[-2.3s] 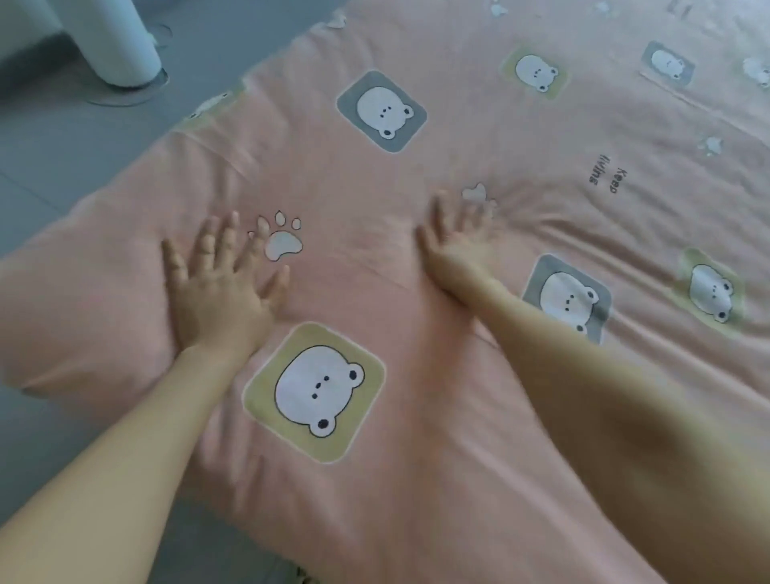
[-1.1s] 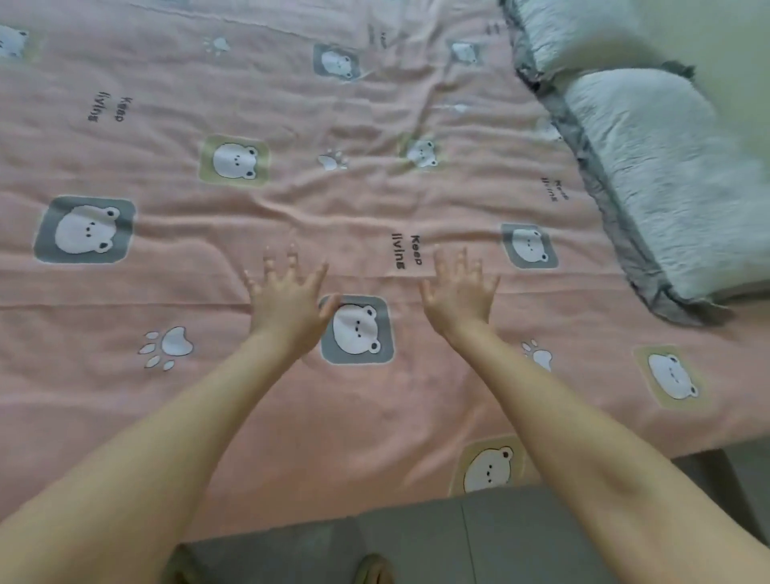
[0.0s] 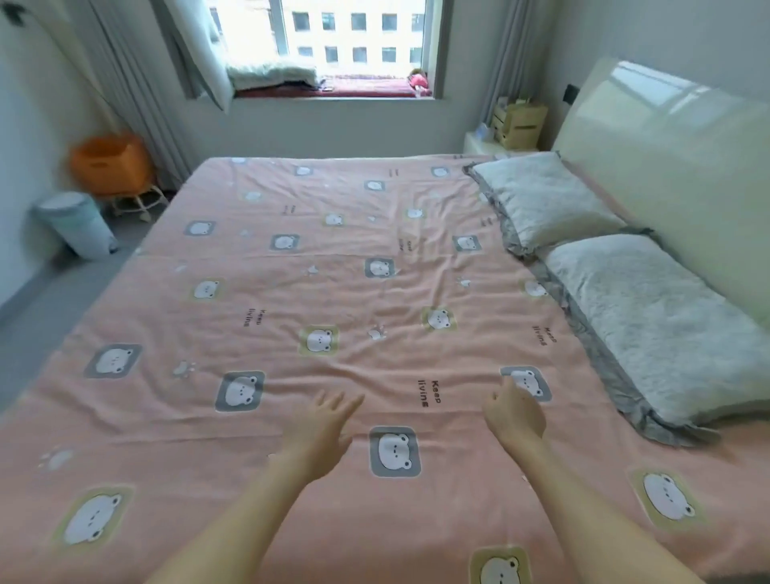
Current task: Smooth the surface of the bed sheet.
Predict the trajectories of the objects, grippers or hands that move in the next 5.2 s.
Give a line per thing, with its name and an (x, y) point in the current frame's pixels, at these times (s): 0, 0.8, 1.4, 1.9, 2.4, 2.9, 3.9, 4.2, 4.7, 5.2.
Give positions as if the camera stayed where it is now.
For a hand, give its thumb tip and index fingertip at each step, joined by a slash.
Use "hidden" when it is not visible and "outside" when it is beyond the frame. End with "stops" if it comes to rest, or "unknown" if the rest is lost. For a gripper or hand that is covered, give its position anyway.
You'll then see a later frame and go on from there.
pink bear-print bed sheet: (337, 313) (337, 313) (337, 313) (337, 313) (337, 313) (337, 313) (400, 392) (376, 387) (333, 367) (282, 346)
left hand: (354, 427)/(363, 384) outside outside outside (111, 258)/(136, 259) (247, 297)/(266, 289) (355, 404)/(376, 394) (289, 478)/(310, 487) (210, 415)/(238, 407) (132, 396)/(164, 387)
right hand: (498, 392)/(500, 393) (123, 463)/(89, 485) (8, 384)/outside (2, 362)/outside (133, 343)/(151, 344) (238, 327)/(266, 332) (356, 457)/(381, 465) (297, 561)/outside (210, 475)/(229, 496) (135, 423)/(158, 441)

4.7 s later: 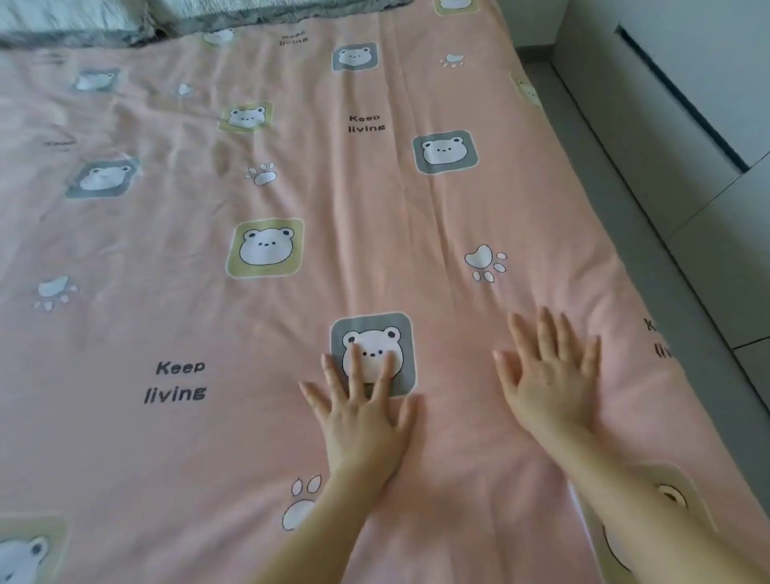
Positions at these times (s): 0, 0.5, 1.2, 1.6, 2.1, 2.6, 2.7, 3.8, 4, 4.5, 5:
pink bear-print bed sheet: (301, 265) (253, 336) (220, 253) (220, 253) (220, 253) outside outside outside outside outside outside
left hand: (408, 400)/(385, 364) outside/(346, 544) unknown
right hand: (503, 359)/(519, 331) (449, 554)/(478, 472) outside outside outside/(27, 325) (39, 305)/(85, 279) (49, 301)/(89, 275) outside outside outside outside

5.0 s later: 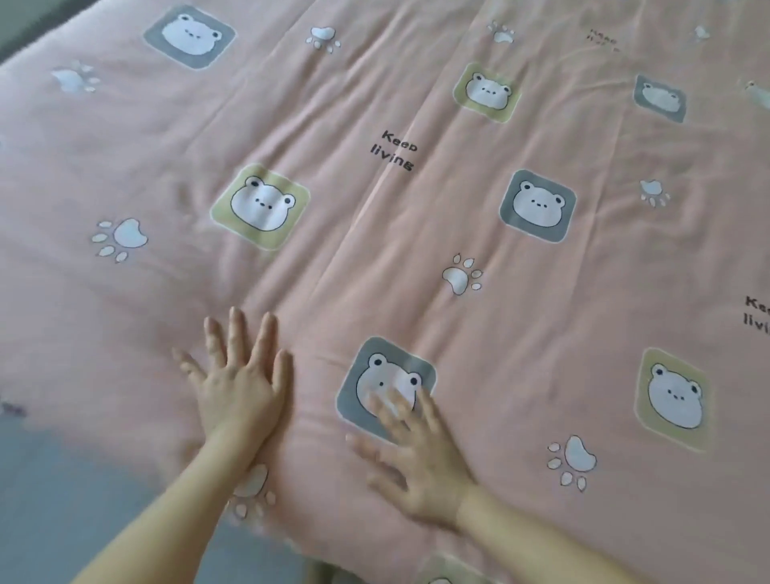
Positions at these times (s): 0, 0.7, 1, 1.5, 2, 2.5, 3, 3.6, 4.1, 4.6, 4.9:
pink bear-print bed sheet: (457, 229) (343, 193) (559, 209) (559, 209) (559, 209) (559, 209) (559, 209) (559, 209) (562, 187) (515, 165) (485, 220)
left hand: (284, 351)/(269, 318) (68, 369)/(69, 326) outside outside outside outside outside outside outside outside outside/(445, 8)
right hand: (369, 465)/(352, 428) (164, 443)/(155, 414) (140, 277)/(148, 255) (47, 8)/(89, 6) outside outside outside outside (456, 14)/(471, 32) outside (431, 29)/(456, 65)

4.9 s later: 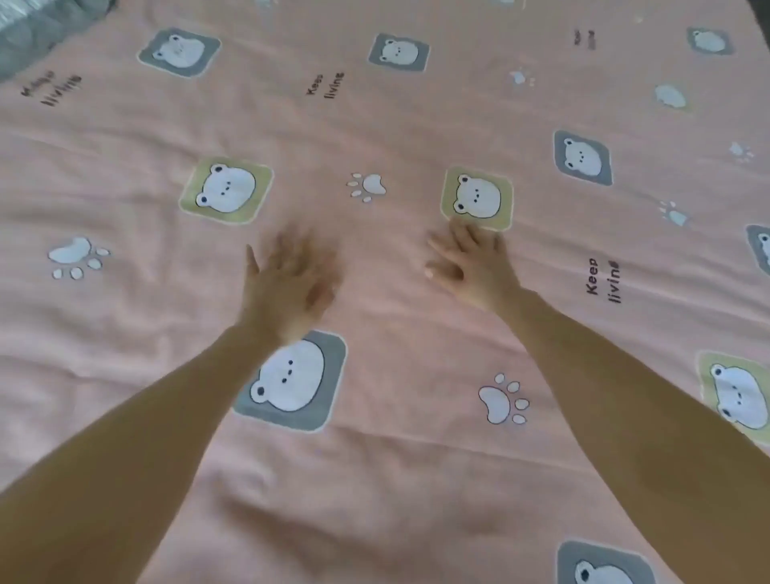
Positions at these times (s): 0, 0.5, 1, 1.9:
pink bear-print bed sheet: (409, 241) (404, 325) (374, 322) (223, 296)
left hand: (330, 288)/(326, 257) outside outside outside
right hand: (424, 262)/(430, 237) outside/(488, 544) outside outside

